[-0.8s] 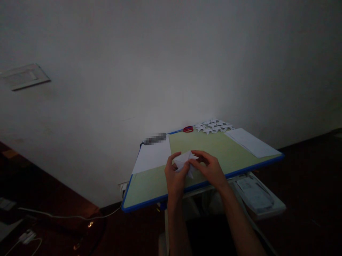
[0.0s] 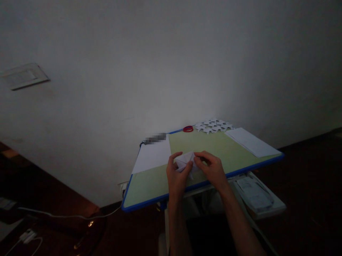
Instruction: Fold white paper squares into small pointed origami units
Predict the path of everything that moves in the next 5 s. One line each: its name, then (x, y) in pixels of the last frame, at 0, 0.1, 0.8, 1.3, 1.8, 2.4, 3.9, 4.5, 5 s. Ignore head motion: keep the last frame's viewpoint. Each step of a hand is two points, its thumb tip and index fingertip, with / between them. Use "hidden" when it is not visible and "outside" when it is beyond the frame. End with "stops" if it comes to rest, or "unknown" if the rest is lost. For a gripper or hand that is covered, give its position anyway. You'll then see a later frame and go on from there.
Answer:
left hand: (193, 161)/(182, 154) (193, 162)/(181, 154) (190, 161)/(178, 154) (190, 160)/(182, 153) (191, 161)/(186, 158) (186, 159)/(185, 160) (186, 159)/(183, 156) (186, 159)/(182, 154) (192, 161)/(186, 156)
right hand: (194, 158)/(191, 157) (194, 160)/(191, 157) (194, 157)/(190, 152) (194, 157)/(195, 156) (192, 162)/(190, 153) (194, 157)/(195, 157) (192, 165)/(188, 158) (191, 159)/(190, 158) (192, 158)/(194, 158)

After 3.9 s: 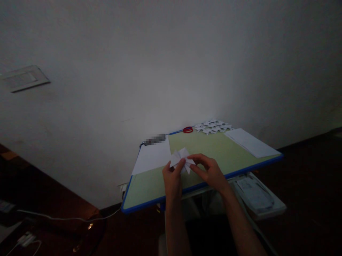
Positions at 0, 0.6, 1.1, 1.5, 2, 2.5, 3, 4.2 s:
left hand: (185, 160)/(182, 157) (185, 160)/(182, 155) (191, 162)/(185, 157) stops
right hand: (191, 166)/(187, 159) (190, 160)/(189, 159) (191, 158)/(193, 158) (192, 158)/(193, 159) (192, 159)/(193, 160) stops

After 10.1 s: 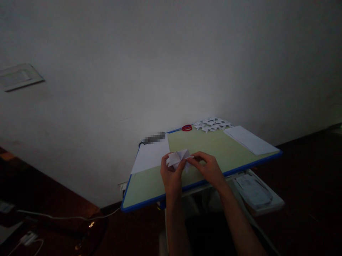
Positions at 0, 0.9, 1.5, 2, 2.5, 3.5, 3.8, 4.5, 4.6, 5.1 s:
white folded origami paper: (180, 158) (182, 156) (185, 156) (188, 155) (188, 154) (188, 159) stops
left hand: (185, 160)/(173, 155) (188, 160)/(178, 154) (182, 157)/(173, 151) (184, 156)/(185, 156) (190, 160)/(190, 158) (185, 158)/(178, 153) (186, 158)/(180, 153) (189, 160)/(188, 158) stops
right hand: (188, 159)/(188, 160) (190, 157)/(190, 158) (194, 154)/(192, 157) (194, 153)/(193, 154) (192, 154)/(197, 141) (190, 161)/(190, 158) (190, 159)/(190, 161) stops

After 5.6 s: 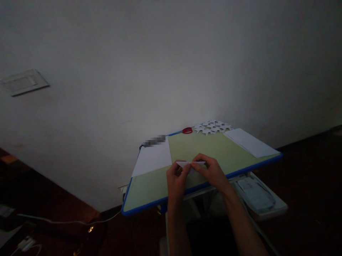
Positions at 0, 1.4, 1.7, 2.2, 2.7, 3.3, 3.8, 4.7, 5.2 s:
white folded origami paper: (190, 164) (188, 164) (191, 161) (192, 158) (189, 159) (191, 157) (192, 156) (185, 156) (184, 155)
left hand: (190, 164)/(190, 166) (191, 163)/(190, 164) (191, 162)/(189, 162) (190, 159)/(189, 158) (186, 160)/(184, 159) (186, 159)/(186, 159) (187, 158)/(189, 161) (181, 159)/(182, 163) (181, 158)/(180, 159)
right hand: (192, 164)/(193, 166) (192, 161)/(192, 164) (193, 158)/(194, 160) (194, 159)/(195, 157) (190, 159)/(191, 160) (192, 157)/(193, 158) (193, 156)/(195, 158) (188, 158)/(192, 159) (188, 158)/(190, 159)

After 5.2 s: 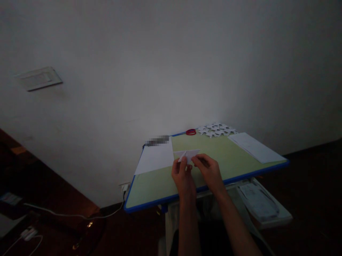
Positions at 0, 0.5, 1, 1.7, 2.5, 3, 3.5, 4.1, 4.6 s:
white folded origami paper: (188, 156) (190, 156) (191, 157) (192, 159) (193, 158) (194, 158) (196, 160) (191, 160) (192, 159)
left hand: (184, 159)/(184, 160) (187, 158)/(186, 161) (187, 158)/(187, 161) (188, 160)/(189, 163) (191, 159)/(191, 159) (192, 159)/(192, 161) (194, 158)/(194, 160) (188, 158)/(190, 160) (190, 159)/(189, 158)

